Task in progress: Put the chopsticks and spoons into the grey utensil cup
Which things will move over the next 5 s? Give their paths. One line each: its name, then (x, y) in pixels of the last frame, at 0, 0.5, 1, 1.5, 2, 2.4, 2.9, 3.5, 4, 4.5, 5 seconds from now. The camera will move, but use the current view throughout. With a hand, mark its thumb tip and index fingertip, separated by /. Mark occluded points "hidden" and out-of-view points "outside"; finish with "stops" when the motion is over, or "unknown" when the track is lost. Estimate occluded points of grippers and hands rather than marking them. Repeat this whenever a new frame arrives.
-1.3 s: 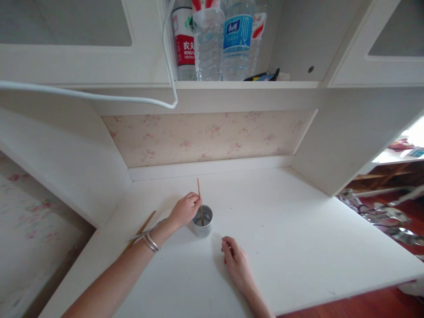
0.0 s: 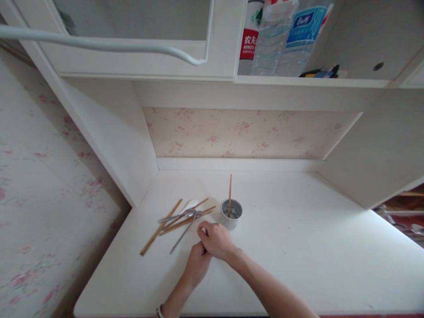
wooden chopstick: (187, 220) (187, 220) (189, 220) (181, 210) (236, 183) (235, 190) (234, 194) (235, 193) (235, 194) (239, 193) (239, 193)
left hand: (215, 246)/(217, 252) (216, 250)/(215, 259) (217, 249)/(210, 259) stops
right hand: (201, 229)/(199, 231) (191, 221)/(191, 224) (190, 224)/(190, 224) (188, 212)/(184, 212) (234, 183)/(238, 174) (236, 188)/(234, 190) (233, 193)/(230, 195) (233, 192)/(230, 194) (236, 193)/(233, 190) (254, 224)/(251, 221) (252, 224)/(248, 222)

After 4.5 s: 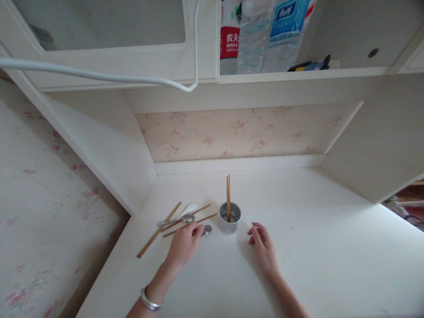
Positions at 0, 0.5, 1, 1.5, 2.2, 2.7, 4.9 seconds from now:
wooden chopstick: (190, 224) (190, 224) (200, 194) (217, 187) (213, 189) (212, 195) (224, 199)
left hand: (203, 227)/(200, 238) (198, 220)/(201, 223) (203, 183)/(206, 183) (219, 177)/(220, 177) (215, 185)/(216, 185) (215, 192)/(215, 193) (222, 202)/(220, 198)
right hand: (253, 228)/(251, 224) (251, 227)/(248, 225) (252, 228)/(248, 225) (252, 227)/(248, 225) (236, 227)/(244, 205) (225, 229)/(232, 210) (223, 230)/(232, 213)

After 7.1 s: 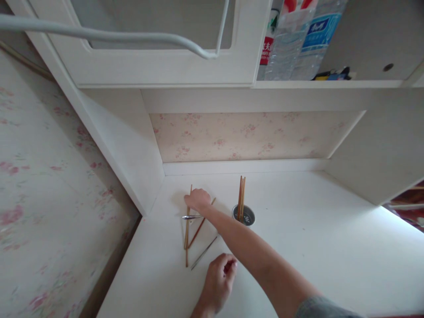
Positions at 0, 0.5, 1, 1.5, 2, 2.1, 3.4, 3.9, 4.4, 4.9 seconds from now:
wooden chopstick: (188, 224) (220, 193) (267, 188) (252, 198) (249, 199) (250, 199) hidden hidden hidden hidden
wooden chopstick: (187, 236) (187, 236) (187, 236) (187, 236) (187, 236) (187, 236) (187, 236) (189, 232) (189, 204) (216, 198)
left hand: (235, 263)/(239, 267) (239, 264)/(243, 267) (241, 264)/(244, 267) (241, 263)/(243, 268) (241, 264)/(244, 268) (241, 264)/(244, 269) (197, 224)/(196, 225) (187, 221)/(184, 227) (184, 197)/(184, 204) (208, 192)/(207, 197)
right hand: (189, 197)/(193, 198) (225, 182)/(221, 181) (270, 176)/(266, 176) (253, 191)/(247, 190) (250, 193)/(244, 193) (250, 193)/(245, 194) (264, 220)/(258, 219) (265, 225)/(259, 224) stops

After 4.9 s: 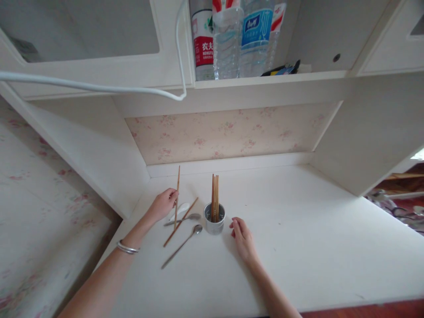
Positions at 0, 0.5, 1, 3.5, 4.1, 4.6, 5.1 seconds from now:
wooden chopstick: (177, 198) (205, 186) (210, 196) hidden hidden hidden hidden
wooden chopstick: (181, 222) hidden hidden (180, 214) (186, 180) (226, 194) (218, 199)
left hand: (178, 192)/(178, 197) (206, 183)/(207, 186) (210, 199)/(212, 201) unknown
right hand: (235, 222)/(231, 221) (235, 221)/(231, 221) (234, 221)/(230, 222) (181, 202)/(186, 203) (187, 179)/(187, 182) (226, 194)/(225, 200) (219, 206)/(218, 211)

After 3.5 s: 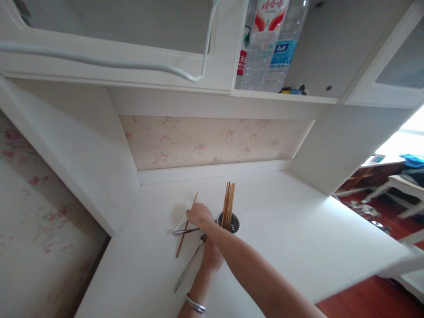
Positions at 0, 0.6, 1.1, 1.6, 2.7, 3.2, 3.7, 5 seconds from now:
wooden chopstick: (187, 224) (208, 187) (244, 199) (233, 206) (233, 208) hidden hidden hidden
shorter metal spoon: (189, 231) (189, 231) (189, 231) (189, 231) (189, 231) (189, 231) (200, 238) (229, 223)
grey utensil cup: hidden (226, 230) (228, 229) (228, 230) (228, 231) (233, 230) (232, 230) (237, 231)
right hand: (188, 211)/(192, 212) (211, 185)/(207, 189) (245, 199)/(242, 206) (236, 212)/(232, 217) (232, 211)/(231, 219) (231, 245)/(232, 217) (232, 245)/(234, 219) (235, 243)/(235, 219)

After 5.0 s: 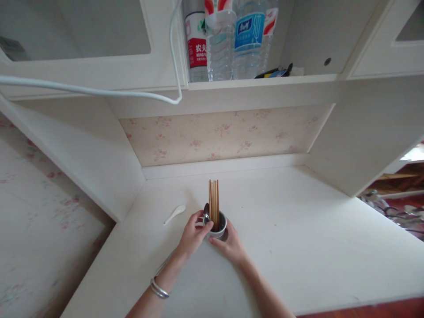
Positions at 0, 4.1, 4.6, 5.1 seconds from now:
white ceramic soup spoon: (176, 213) (187, 201) (215, 214) (218, 227)
left hand: (212, 223)/(207, 212) (187, 197)/(187, 197) (214, 212)/(215, 212) (206, 224)/(200, 231)

